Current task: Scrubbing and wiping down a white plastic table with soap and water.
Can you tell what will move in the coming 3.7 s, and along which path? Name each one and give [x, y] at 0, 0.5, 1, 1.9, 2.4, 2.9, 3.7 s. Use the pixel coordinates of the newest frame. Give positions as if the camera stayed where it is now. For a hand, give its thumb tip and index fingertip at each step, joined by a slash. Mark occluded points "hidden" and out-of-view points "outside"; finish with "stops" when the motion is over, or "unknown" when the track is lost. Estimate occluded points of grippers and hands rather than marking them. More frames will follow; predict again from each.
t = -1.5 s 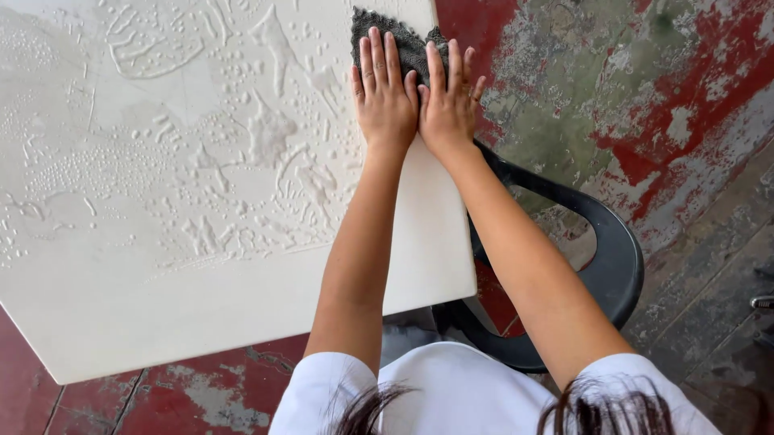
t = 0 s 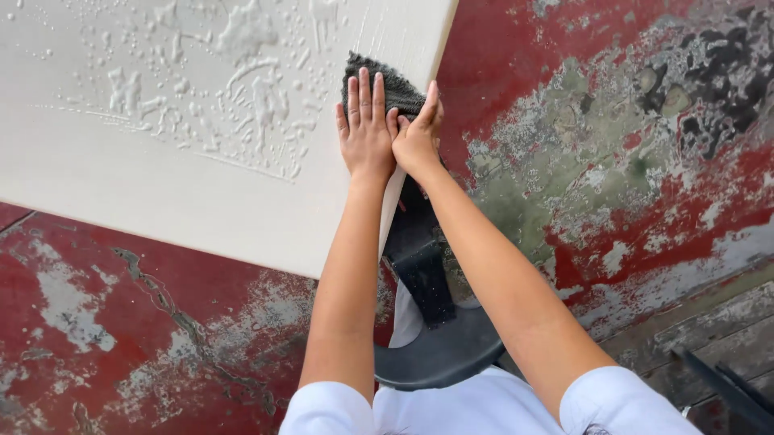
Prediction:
dark grey cleaning cloth: [387, 92] outside outside outside outside outside outside
left hand: [392, 109]/[374, 74] outside outside outside outside outside outside
right hand: [398, 115]/[436, 81] [418, 10]/outside outside outside outside outside outside

